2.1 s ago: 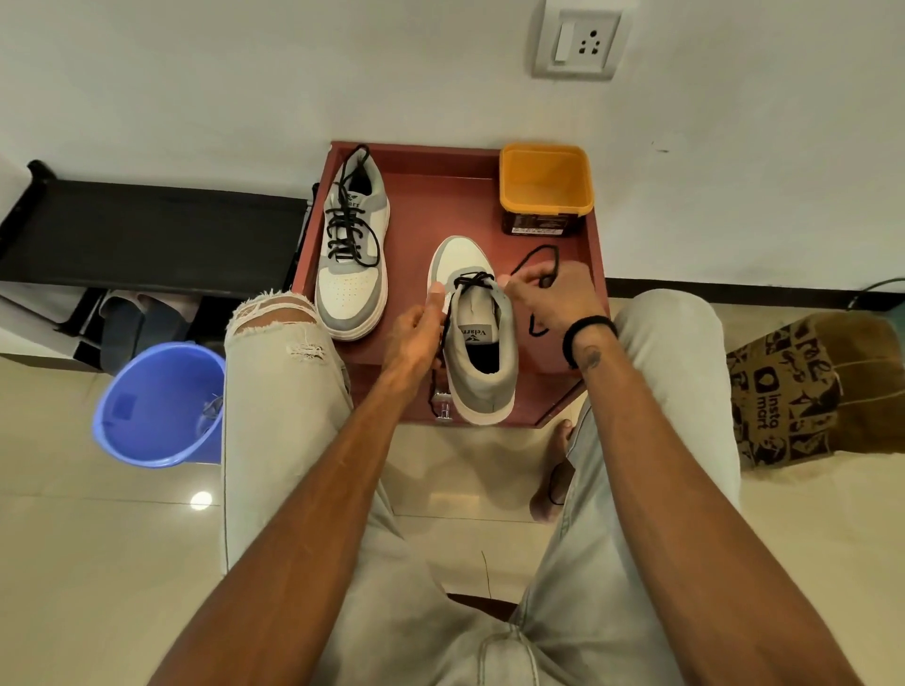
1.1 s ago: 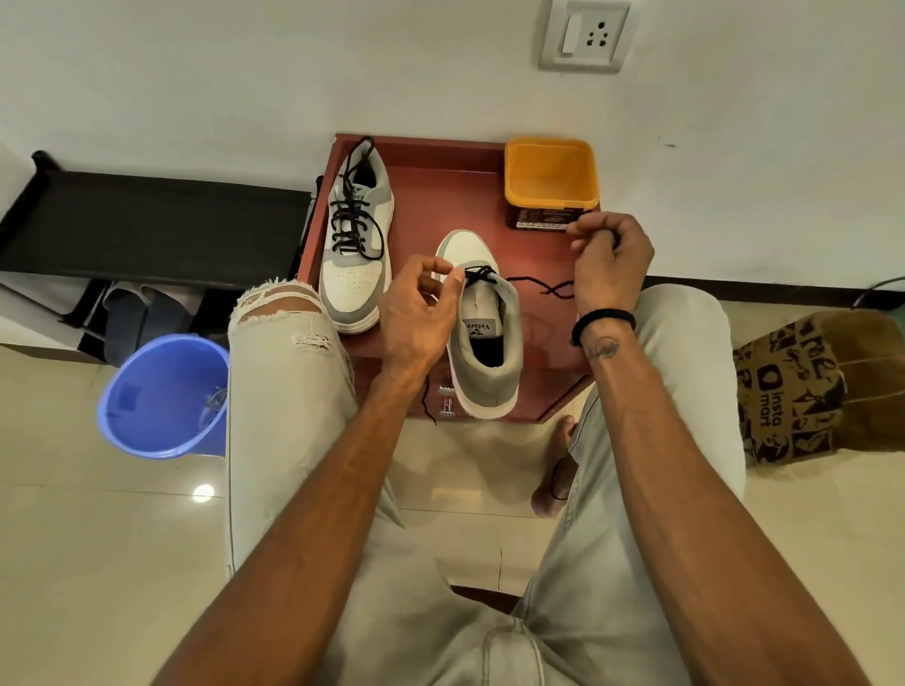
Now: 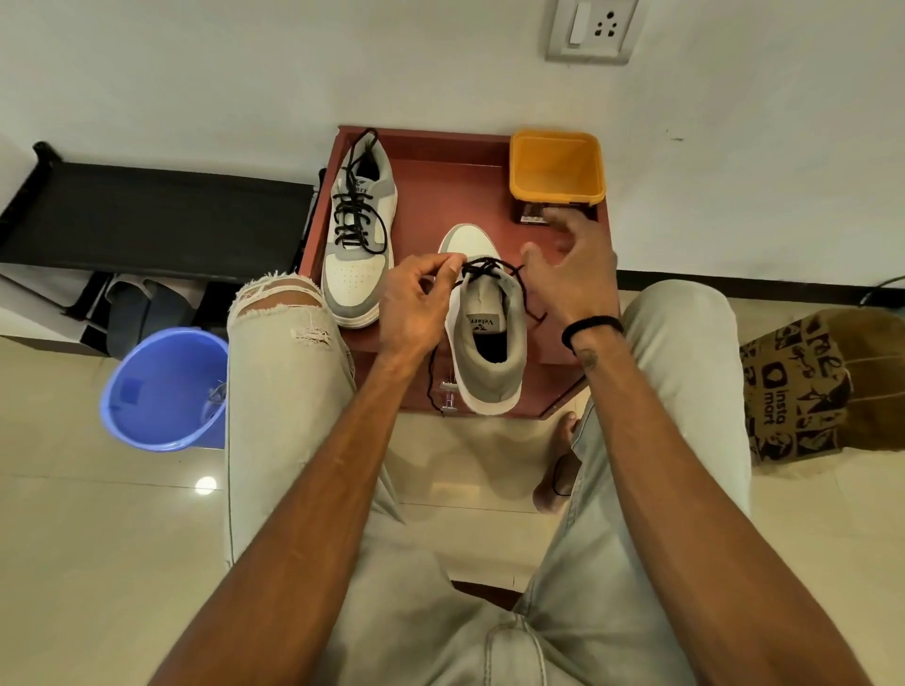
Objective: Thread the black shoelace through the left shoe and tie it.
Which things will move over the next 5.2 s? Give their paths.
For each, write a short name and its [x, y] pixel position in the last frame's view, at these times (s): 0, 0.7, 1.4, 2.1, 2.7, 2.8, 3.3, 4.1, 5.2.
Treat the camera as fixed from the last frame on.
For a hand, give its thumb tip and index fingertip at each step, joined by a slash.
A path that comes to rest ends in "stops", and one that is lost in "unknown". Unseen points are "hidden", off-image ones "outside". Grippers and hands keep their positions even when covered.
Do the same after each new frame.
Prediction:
black shoelace: [484, 269] [481, 270] [476, 274] [472, 275] [466, 277] [465, 277] [470, 276] [462, 282] [476, 272]
left hand: [458, 258]/[460, 257] [474, 282]/[456, 279] [449, 292]/[460, 294] [451, 292]/[458, 292] [437, 287]/[439, 285] [415, 278]/[417, 275] [446, 287]/[450, 282] [426, 307]/[438, 315] [444, 319]/[438, 330]
right hand: [528, 244]/[542, 213] [502, 266]/[504, 268] [483, 285]/[485, 286] [482, 283]/[477, 283] [472, 290]/[467, 283] [476, 288]/[469, 281] [467, 287]/[466, 281] [471, 280]/[471, 288] [496, 281]/[519, 270]

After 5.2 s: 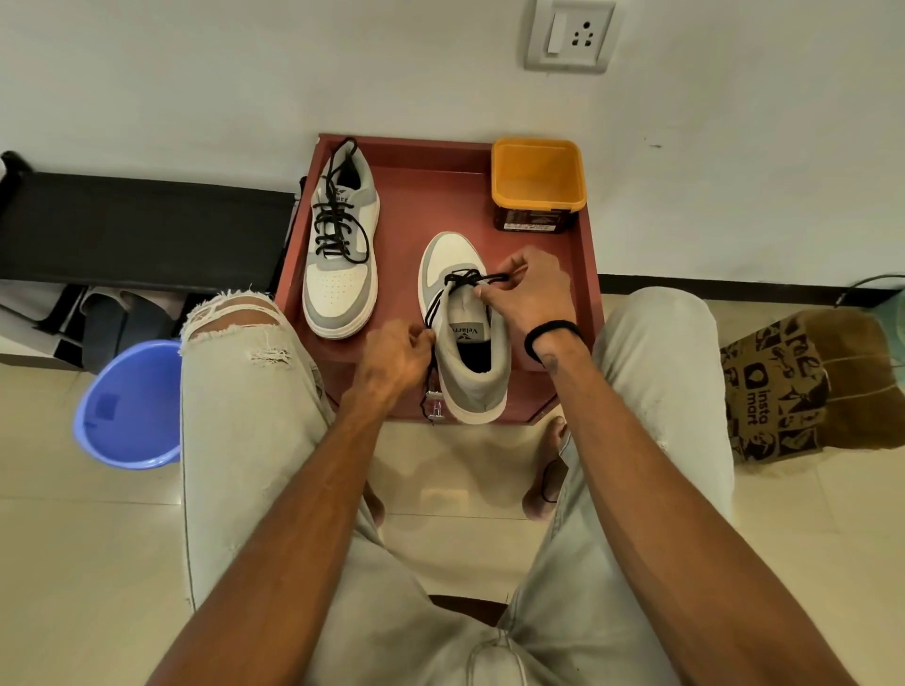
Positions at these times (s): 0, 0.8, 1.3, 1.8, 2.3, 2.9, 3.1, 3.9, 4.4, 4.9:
white and grey sneaker: [465, 327] [465, 328] [464, 327] [464, 328] [465, 329] [460, 310] [465, 287] [439, 221] stops
black shoelace: [460, 280] [459, 280] [458, 281] [457, 282] [460, 282] [454, 260] [455, 232] [441, 172] [440, 157] [443, 154]
left hand: [428, 328]/[423, 339] [435, 310]/[429, 324] [437, 333]/[428, 347] [431, 385]/[427, 391] [411, 317]/[432, 311] [436, 283]/[437, 290] [434, 246]/[436, 263] [448, 143]/[451, 137] [426, 135]/[424, 127] [432, 142]/[448, 108]
right hand: [479, 289]/[501, 277] [481, 280]/[481, 267] [485, 281]/[484, 271] [487, 277]/[489, 277] [486, 284]/[485, 294] [478, 260]/[476, 268] [480, 231]/[482, 238] [451, 128]/[446, 133] [456, 133]/[457, 132] [474, 104]/[465, 106]

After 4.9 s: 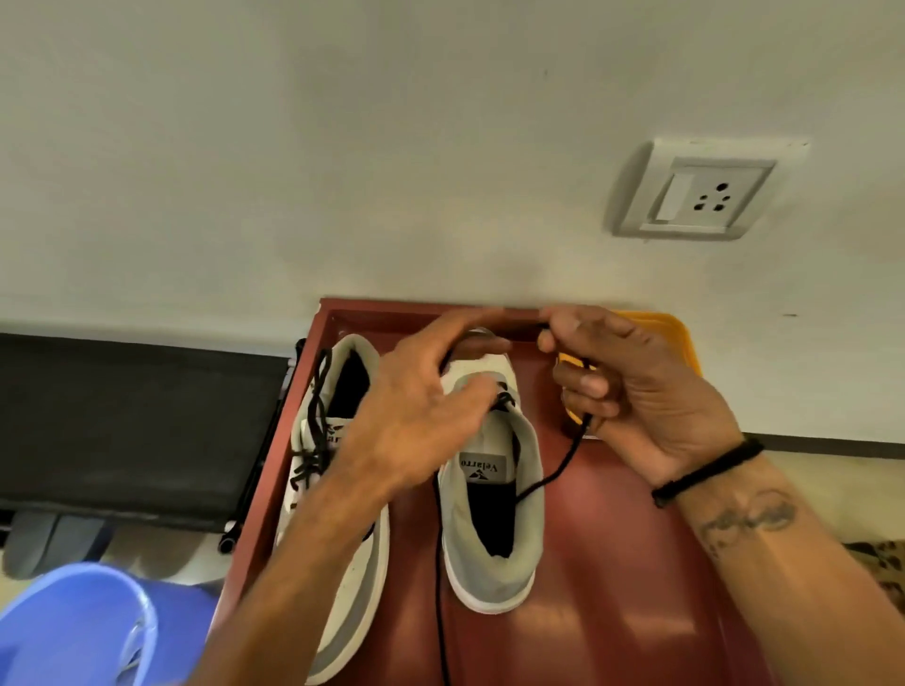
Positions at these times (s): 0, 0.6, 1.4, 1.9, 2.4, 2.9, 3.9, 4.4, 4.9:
black shoelace: [503, 399] [491, 403] [482, 399] [498, 401] [500, 402] [505, 400] [488, 404] stops
left hand: [485, 376]/[512, 321] [507, 349]/[513, 339] [465, 347]/[465, 337] [509, 373]/[510, 353] [489, 406]/[497, 396] [504, 417]/[506, 405] [497, 435]/[471, 353] [497, 452]/[469, 354] [439, 419]/[463, 382]
right hand: [561, 330]/[542, 323] [539, 356]/[527, 349] [553, 363]/[547, 357] [524, 377]/[520, 367] [532, 411]/[524, 420] [524, 409]/[522, 422] [544, 374]/[536, 381] [602, 314]/[584, 310] [540, 412]/[556, 445]

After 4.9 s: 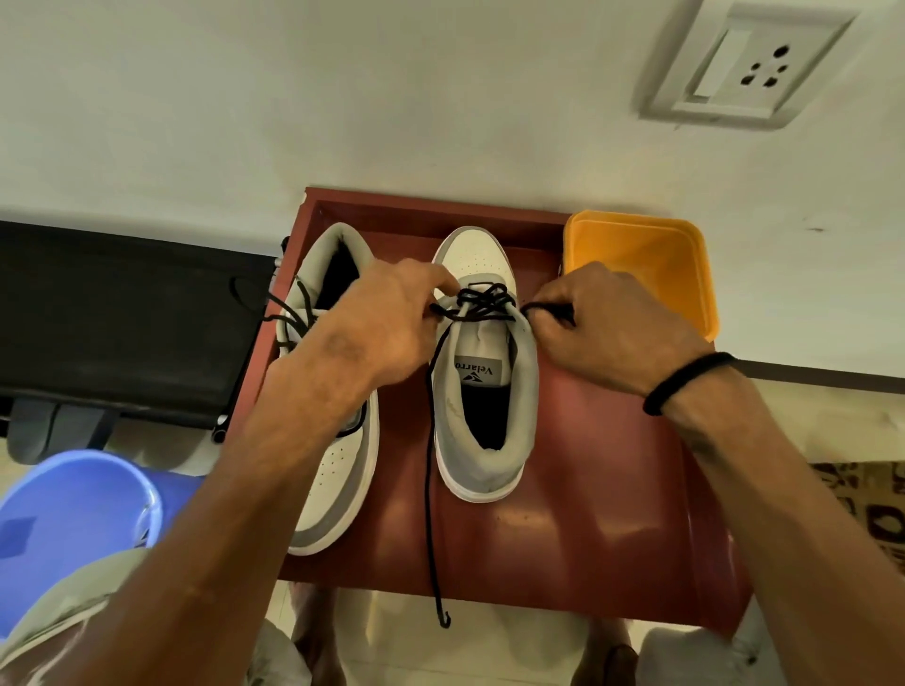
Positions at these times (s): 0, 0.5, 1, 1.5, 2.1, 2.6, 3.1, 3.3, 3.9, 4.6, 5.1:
black shoelace: [482, 301] [483, 299] [540, 312] [577, 292] [497, 307] [490, 308] [469, 305] [466, 306] [467, 303] [455, 309] [458, 322]
left hand: [432, 317]/[459, 281] [443, 327]/[464, 246] [535, 267]/[520, 268] [567, 303]/[588, 273] [478, 243]/[496, 217] [471, 246]/[496, 215] [450, 338]/[444, 332] [442, 343]/[440, 337] [437, 350]/[447, 335] [433, 273]/[435, 277] [436, 353]/[437, 364]
right hand: [538, 313]/[551, 347] [596, 248]/[611, 271] [629, 184]/[579, 203] [590, 188]/[584, 148] [517, 244]/[522, 200] [489, 266]/[483, 258] [481, 321]/[477, 316] [473, 331]/[470, 329] [471, 327]/[468, 325] [474, 338]/[447, 302] [502, 336]/[463, 301]

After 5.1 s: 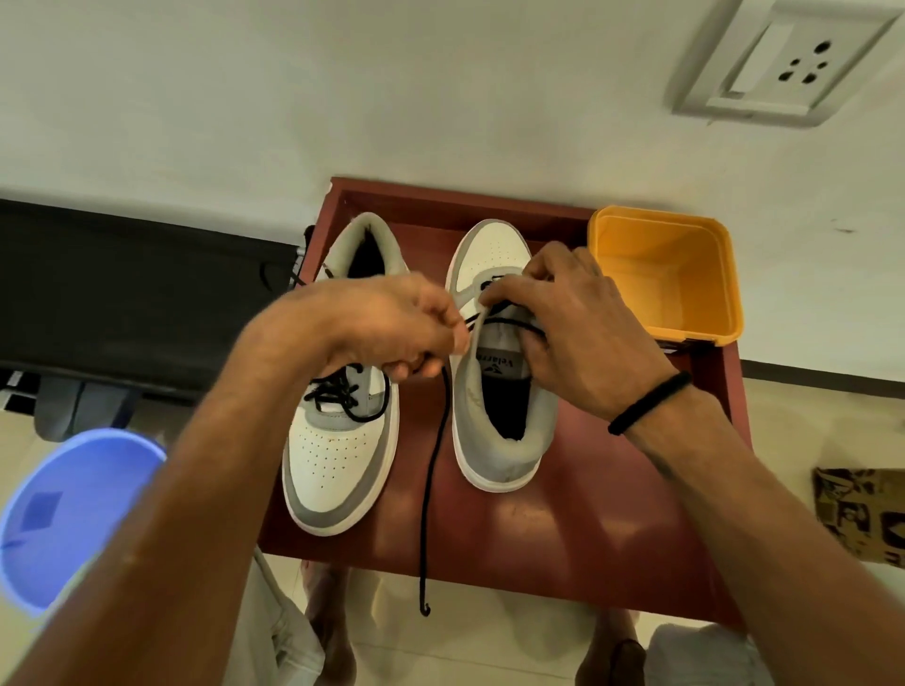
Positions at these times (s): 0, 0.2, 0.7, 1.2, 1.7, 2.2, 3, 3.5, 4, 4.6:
black shoelace: [484, 313] [497, 301] [504, 300] [505, 300] [506, 298] [502, 298] [510, 297] [513, 297] [520, 302] [544, 313]
left hand: [461, 343]/[461, 354] [432, 401]/[431, 409] [479, 335]/[459, 334] [442, 413]/[449, 416] [466, 320]/[465, 310] [497, 223]/[496, 206] [457, 208]/[463, 219] [517, 252]/[528, 237] [526, 278]/[533, 272] [539, 314]/[543, 303]
right hand: [525, 329]/[487, 293] [536, 313]/[517, 276] [537, 309]/[537, 302] [541, 306]/[543, 306] [518, 322]/[532, 291] [549, 234]/[548, 210] [599, 229]/[590, 227] [559, 269]/[553, 261] [546, 282]/[564, 260] [557, 325]/[551, 319]

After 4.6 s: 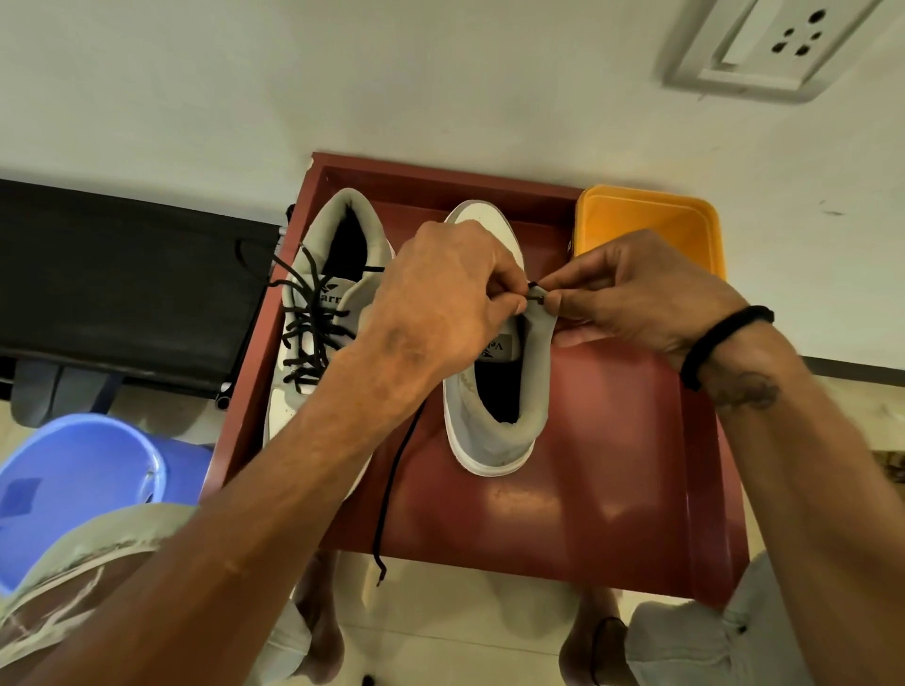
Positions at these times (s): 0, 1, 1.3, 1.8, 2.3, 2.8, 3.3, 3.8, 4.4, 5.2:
black shoelace: [530, 293] [534, 293] [523, 282] [497, 276] [503, 273] [504, 283] stops
left hand: [526, 294]/[529, 283] [537, 295]/[534, 285] [499, 324]/[501, 282] [491, 359]/[456, 232] [486, 364]/[450, 336] [460, 280]/[439, 312] [417, 156]/[442, 123] [420, 176]/[384, 188] [449, 331]/[440, 250] [480, 301]/[474, 234]
right hand: [544, 306]/[537, 300] [548, 305]/[546, 304] [602, 217]/[603, 214] [560, 303]/[543, 302] [706, 146]/[683, 142] [564, 307]/[580, 337] [623, 168]/[623, 220] [534, 275]/[549, 310] [536, 324]/[532, 291] [522, 294]/[523, 254]

